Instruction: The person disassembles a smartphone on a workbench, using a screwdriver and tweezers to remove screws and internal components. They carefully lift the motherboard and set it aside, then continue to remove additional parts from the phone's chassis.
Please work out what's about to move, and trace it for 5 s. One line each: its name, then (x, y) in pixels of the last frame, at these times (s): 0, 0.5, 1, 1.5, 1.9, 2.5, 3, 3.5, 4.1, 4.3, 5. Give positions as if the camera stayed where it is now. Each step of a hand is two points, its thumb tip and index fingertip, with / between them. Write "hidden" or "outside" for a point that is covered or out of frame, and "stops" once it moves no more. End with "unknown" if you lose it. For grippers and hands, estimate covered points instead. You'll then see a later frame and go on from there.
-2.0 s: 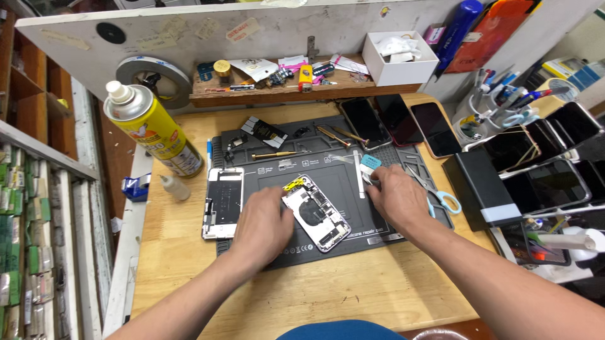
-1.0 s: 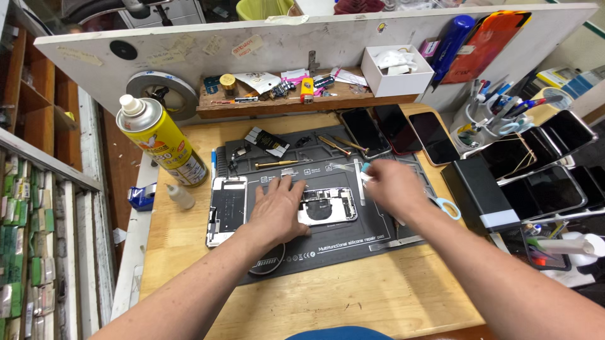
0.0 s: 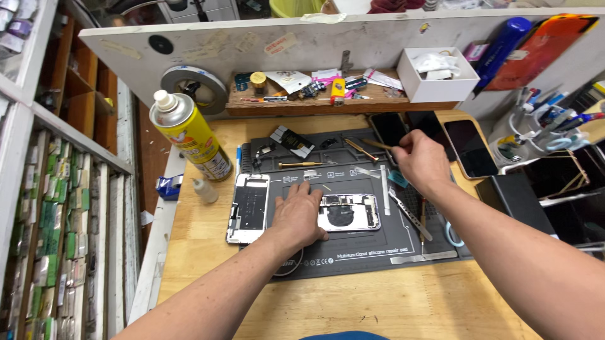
brass precision screwdriver: (380, 145) (385, 143) (383, 129) (384, 132) (367, 182) (369, 186) (370, 186) (369, 186) (345, 191) (356, 188) (354, 183)
left hand: (326, 241)/(319, 200) (327, 240)/(321, 197) (329, 241)/(322, 199) (326, 241)/(321, 198) (326, 239)/(316, 192) (320, 239)/(308, 204) stops
right hand: (396, 151)/(404, 143) (393, 151)/(401, 147) (379, 136)/(386, 130) (374, 139)/(380, 134) (365, 178)/(368, 171) (370, 180)/(373, 173) (372, 181)/(373, 173) (372, 182)/(373, 173) (350, 185)/(350, 177) (357, 182)/(359, 174) (357, 174)/(361, 170)

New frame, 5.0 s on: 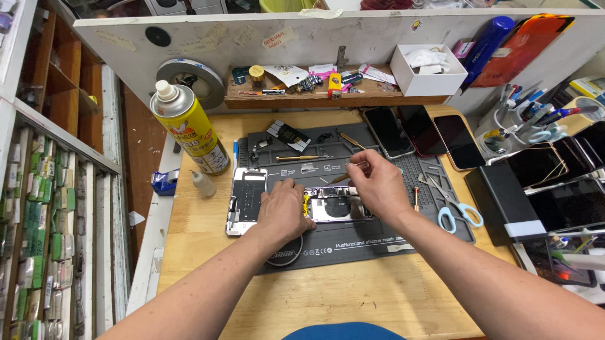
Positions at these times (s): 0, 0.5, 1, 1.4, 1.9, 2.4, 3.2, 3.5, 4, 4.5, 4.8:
brass precision screwdriver: (348, 175) (408, 177) (419, 186) (415, 185) stops
gold precision screwdriver: (298, 158) (298, 158) (298, 158) (298, 158) (298, 158) (314, 169) (340, 186) (362, 175) stops
left hand: (314, 230)/(302, 198) (314, 230)/(303, 197) (315, 230)/(303, 196) (313, 230)/(302, 196) (308, 231)/(292, 199) (308, 165)/(312, 156) (314, 186)/(323, 190) (320, 191)/(331, 197) (326, 226)/(310, 183) (323, 224)/(308, 195) (323, 225)/(309, 195)
right hand: (350, 167)/(353, 163) (405, 175)/(411, 178) (411, 189)/(415, 180) (397, 172)/(403, 167) (398, 166)/(401, 167) (403, 175)/(402, 178) (355, 180)/(356, 183) (369, 164)/(362, 170) (362, 171)/(364, 159) stops

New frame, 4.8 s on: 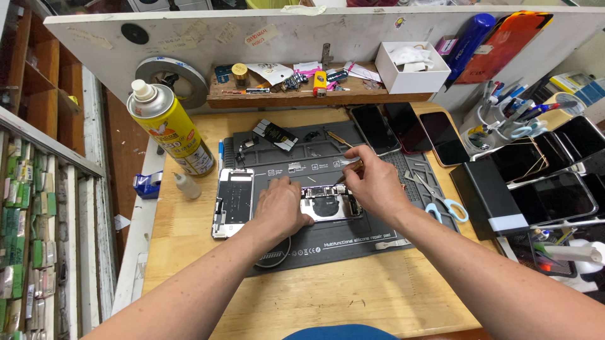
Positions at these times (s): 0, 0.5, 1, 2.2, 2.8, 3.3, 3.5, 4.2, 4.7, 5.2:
gold precision screwdriver: (352, 170) (352, 168) (352, 169) (330, 172) (330, 172) (327, 170) (328, 171) (332, 172) (336, 178) (362, 165)
left hand: (312, 225)/(297, 194) (312, 225)/(297, 194) (313, 224)/(297, 195) (311, 225)/(296, 194) (311, 224)/(297, 193) (312, 225)/(297, 194) (312, 225)/(297, 195) (311, 226)/(297, 195) (312, 224)/(296, 194) (313, 205)/(302, 179)
right hand: (346, 171)/(349, 158) (346, 171)/(348, 158) (346, 171)/(348, 157) (329, 174)/(327, 164) (332, 172)/(326, 162) (329, 171)/(331, 168) (333, 173)/(323, 163) (334, 175)/(323, 164) (335, 171)/(330, 164) (359, 162)/(361, 153)

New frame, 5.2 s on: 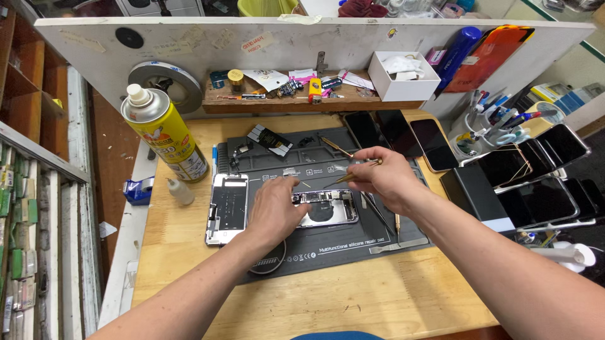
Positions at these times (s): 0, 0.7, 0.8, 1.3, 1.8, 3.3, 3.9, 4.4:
gold precision screwdriver: (357, 171) (376, 170) (376, 169) (379, 172) (357, 176) (321, 181) (296, 184) (298, 185)
left hand: (309, 209)/(297, 184) (322, 162)/(319, 161) (321, 155)/(319, 153) (320, 153)/(320, 148) (311, 211)/(299, 175) (308, 230)/(295, 198) (306, 230)/(295, 191) (306, 230)/(295, 190)
right hand: (354, 168)/(355, 158) (376, 165)/(381, 156) (377, 165)/(382, 156) (376, 166)/(379, 158) (353, 174)/(354, 161) (319, 178)/(317, 166) (295, 184)/(298, 174) (298, 184)/(295, 177)

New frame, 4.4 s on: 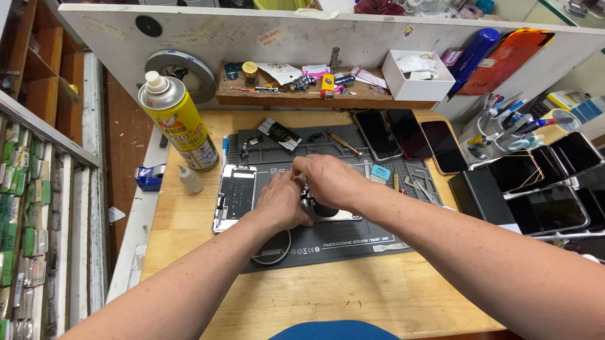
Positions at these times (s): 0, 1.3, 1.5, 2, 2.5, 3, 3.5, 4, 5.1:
opened smartphone chassis: (323, 206) (325, 191) (327, 195) (325, 194) stops
gold precision screwdriver: (304, 181) (307, 164) (309, 165) (308, 165) (312, 167) (337, 154) (349, 159) (391, 161) (334, 174)
left hand: (310, 227)/(301, 187) (314, 212)/(301, 180) (316, 190)/(304, 174) (305, 176)/(302, 175) (300, 173)/(302, 172) (304, 174)/(298, 165) (317, 167)/(315, 166) (326, 152)/(329, 152) (295, 192)/(285, 170)
right hand: (304, 181)/(301, 173) (303, 158)/(310, 153) (306, 157)/(300, 149) (309, 159)/(303, 152) (318, 159)/(310, 152) (336, 152)/(339, 143) (354, 154)/(356, 147) (391, 158)/(393, 153) (336, 170)/(334, 160)

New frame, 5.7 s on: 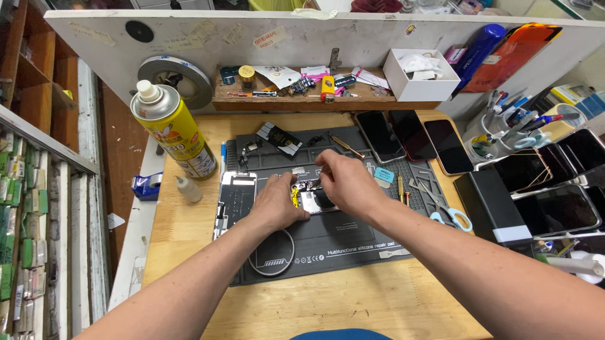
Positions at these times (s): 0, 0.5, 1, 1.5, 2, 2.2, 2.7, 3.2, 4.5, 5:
opened smartphone chassis: (319, 197) (309, 197) (323, 197) (323, 196) (326, 196) (326, 197) (327, 197) (327, 197) (329, 193) (332, 195)
gold precision screwdriver: (320, 175) (314, 177) (308, 179) (310, 179) (326, 168) (336, 167) (342, 170) (380, 170) (369, 190) (372, 189)
left hand: (308, 220)/(292, 180) (307, 221)/(295, 181) (308, 221)/(293, 182) (307, 220)/(293, 181) (308, 220)/(293, 181) (304, 204)/(293, 177) (313, 184)/(312, 178) (324, 158)/(326, 155) (323, 222)/(311, 182) (325, 219)/(312, 187)
right hand: (323, 173)/(319, 162) (306, 187)/(293, 168) (306, 173)/(307, 166) (313, 176)/(303, 169) (325, 169)/(321, 153) (336, 164)/(339, 150) (349, 165)/(350, 154) (383, 164)/(384, 162) (367, 204)/(369, 184) (369, 200)/(372, 180)

